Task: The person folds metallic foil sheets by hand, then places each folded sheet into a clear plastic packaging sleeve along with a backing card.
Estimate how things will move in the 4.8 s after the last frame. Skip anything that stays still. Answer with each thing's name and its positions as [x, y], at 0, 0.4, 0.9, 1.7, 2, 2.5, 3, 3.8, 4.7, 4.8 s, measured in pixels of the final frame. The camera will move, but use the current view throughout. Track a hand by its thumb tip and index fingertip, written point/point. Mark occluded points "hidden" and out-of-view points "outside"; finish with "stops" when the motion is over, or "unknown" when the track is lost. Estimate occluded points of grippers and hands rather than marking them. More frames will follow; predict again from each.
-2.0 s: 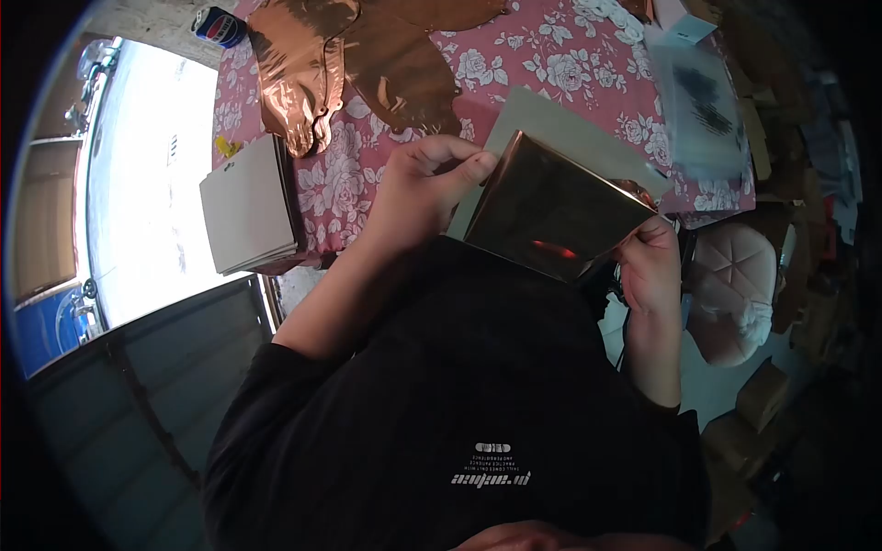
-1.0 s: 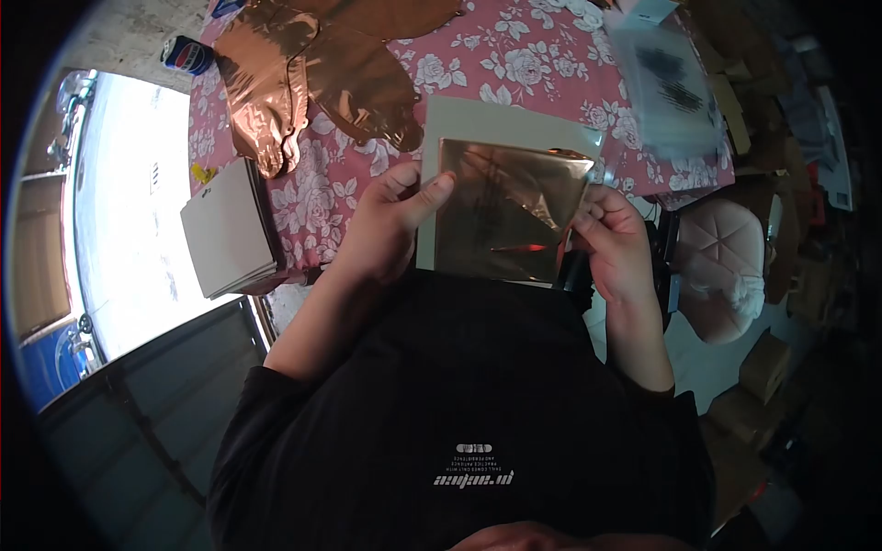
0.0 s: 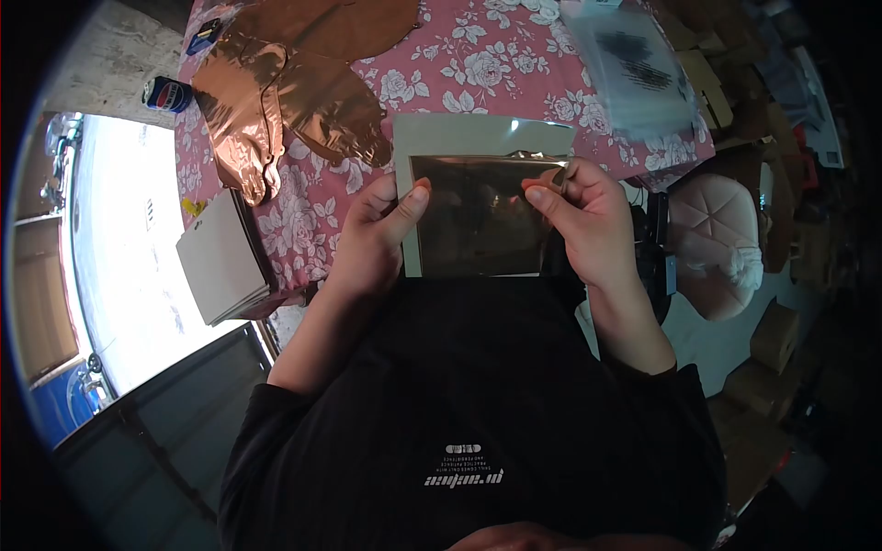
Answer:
folded copper foil with backing card in clear sleeve: [481, 202] [482, 207] [473, 202] [470, 197] [478, 207] [469, 190] [475, 167] [476, 152] [460, 106] [456, 103]
left hand: [419, 195]/[434, 177] [435, 200]/[444, 184] [423, 195]/[430, 176] [429, 172]/[439, 165] [439, 185]/[447, 176] [441, 200]/[443, 166] [443, 194]/[441, 154] [407, 149]/[418, 150] [492, 163]/[482, 103] [510, 166]/[497, 109]
right hand: [530, 197]/[532, 177] [520, 197]/[515, 173] [530, 179]/[524, 163] [538, 144]/[563, 112] [535, 148]/[552, 117] [539, 170]/[540, 144] [539, 201]/[544, 161] [534, 216]/[542, 156] outside outside

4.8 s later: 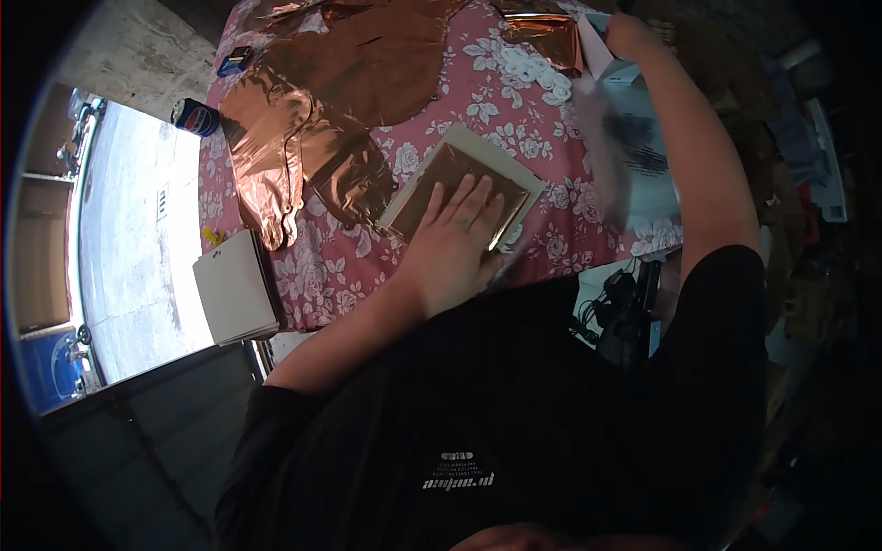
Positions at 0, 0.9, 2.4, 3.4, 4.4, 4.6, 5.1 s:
folded copper foil with backing card in clear sleeve: [460, 190] [463, 194] [460, 198] [468, 194] [501, 213] [492, 224] [507, 274]
thin clear plastic straw: hidden [566, 214] [535, 200] hidden hidden hidden hidden
left hand: [501, 254]/[496, 199] [510, 244]/[521, 205] [501, 245]/[510, 216] [516, 232]/[527, 197] [455, 180]/[463, 146] [445, 188]/[454, 177] [469, 212]/[472, 186]
right hand: [610, 33]/[614, 31] [582, 227]/[571, 216] [548, 213]/[556, 198] [560, 231]/[576, 225] [571, 210]/[590, 159] [561, 210]/[567, 180] [544, 223]/[539, 197]

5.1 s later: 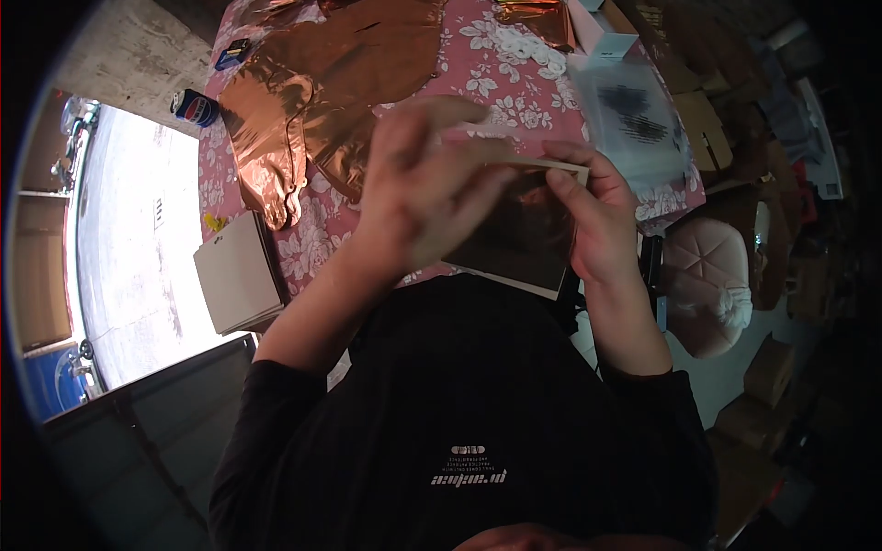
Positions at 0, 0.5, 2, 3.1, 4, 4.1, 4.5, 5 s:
folded copper foil with backing card in clear sleeve: [521, 223] [538, 242] [518, 221] [451, 264] [414, 292] [416, 293] stops
left hand: [481, 158]/[484, 128] [523, 171]/[537, 161] [182, 170]/[191, 168] [334, 312]/[342, 281] [331, 258]/[368, 234] [335, 258]/[371, 238] [336, 271]/[375, 255] [350, 276]/[358, 275]
right hand: [552, 175]/[546, 152] [543, 202]/[541, 169] [598, 168]/[592, 148] [538, 187]/[528, 162] [532, 214]/[528, 206] [531, 217]/[527, 215] [532, 225]/[526, 224] [525, 232]/[524, 217]

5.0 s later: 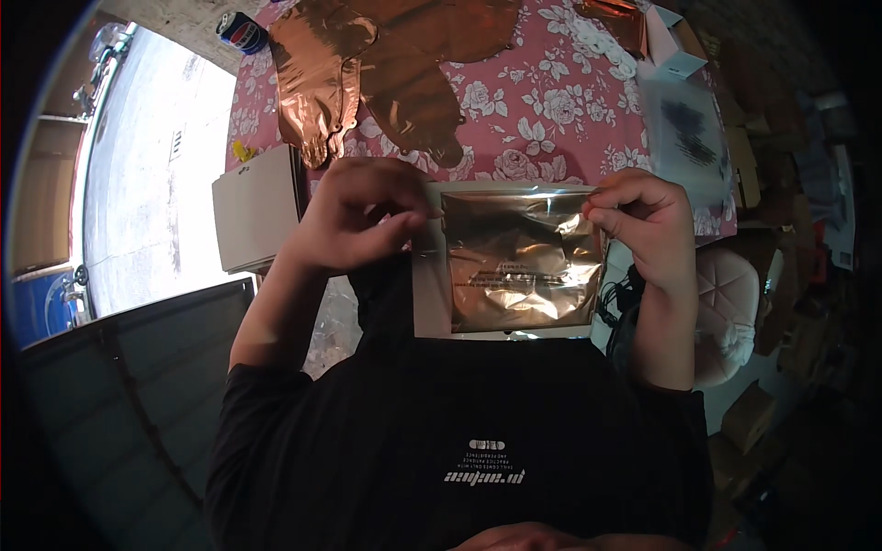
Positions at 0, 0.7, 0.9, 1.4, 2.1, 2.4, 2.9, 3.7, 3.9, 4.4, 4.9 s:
folded copper foil with backing card in clear sleeve: [510, 259] [495, 220] [491, 222] [544, 78] outside outside outside outside stops
left hand: [409, 226]/[415, 226] [429, 154]/[431, 168] [428, 152]/[423, 183] [330, 318]/[326, 313] [348, 315]/[354, 313] [358, 305]/[362, 305] [313, 306]/[316, 304] [413, 69]/[417, 44] [423, 24]/[418, 13] [428, 9]/[422, 16] outside
right hand: [593, 219]/[595, 203] [533, 173]/[539, 178] [526, 173]/[535, 179] [601, 58]/[594, 68] outside outside outside [477, 31]/[465, 16] [479, 13]/outside [492, 32]/[501, 15] [464, 72]/[472, 29]

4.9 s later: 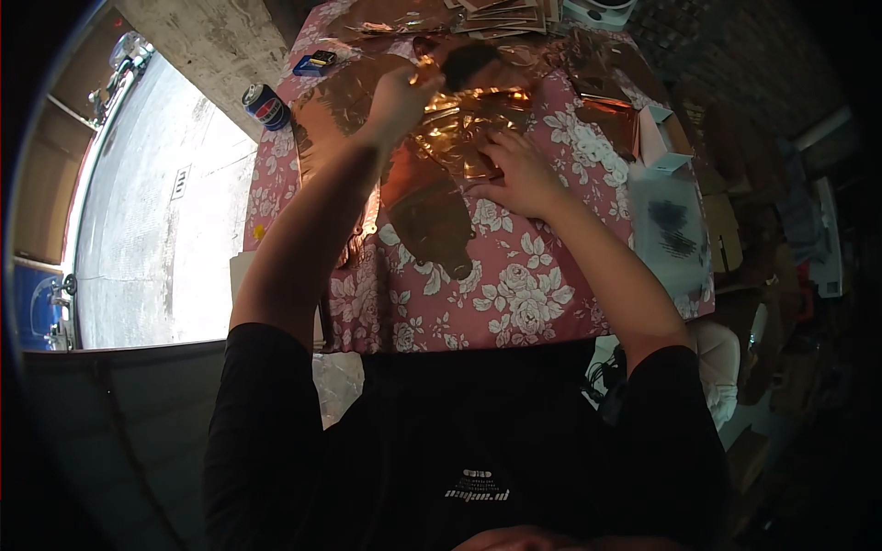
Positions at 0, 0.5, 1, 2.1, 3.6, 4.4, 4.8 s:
copper foil letter A balloon: [464, 72] [379, 1] outside [481, 260] [576, 239] [579, 234] [617, 274]
copper foil balloon sheet with valve tab: [606, 63] [606, 63] [606, 63] [606, 63] [638, 79] [637, 71] [629, 93]
left hand: [440, 79]/[431, 82] outside outside [442, 134]/[434, 145] [599, 90]/[593, 83] [604, 46]/[596, 42] [625, 14]/[606, 12]
right hand: [477, 187]/[486, 142] [466, 184]/[482, 139] [470, 179]/[498, 115] [582, 273]/[586, 255] [602, 293]/[621, 299] [603, 291]/[620, 301] [646, 294]/[686, 269]

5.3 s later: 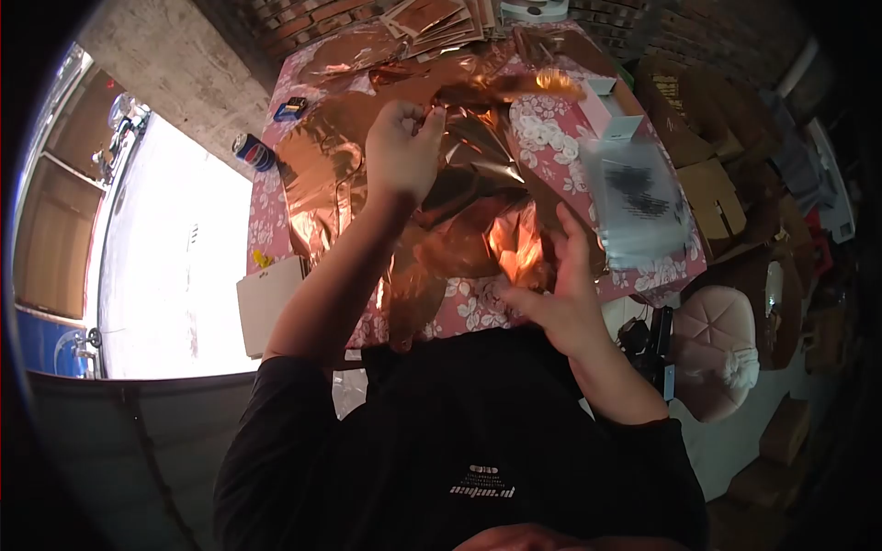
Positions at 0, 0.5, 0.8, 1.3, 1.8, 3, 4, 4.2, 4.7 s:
copper foil balloon sheet with valve tab: [480, 186] [462, 282] [468, 281] [482, 252] [486, 251] [449, 209] stops
crinkled copper foil balloon sheet: [320, 193] [320, 193] [320, 193] [320, 193] [320, 193] [321, 224] [299, 245] [297, 239] [306, 230]
left hand: [437, 112]/[423, 124] [406, 225]/[410, 230] [426, 220]/[413, 220] [438, 176]/[430, 180] [442, 171]/[431, 171] [326, 217]/[325, 203] [294, 245]/[301, 235] [295, 249]/[308, 235] [289, 226]/[290, 217]
right hand: [502, 290]/[557, 204] [535, 296]/[534, 268] [549, 295]/[541, 279] [564, 294]/[572, 275] [568, 290]/[580, 278] [428, 282]/[431, 263] [324, 245]/[320, 232] [323, 249]/[319, 236] [312, 203]/[315, 196]

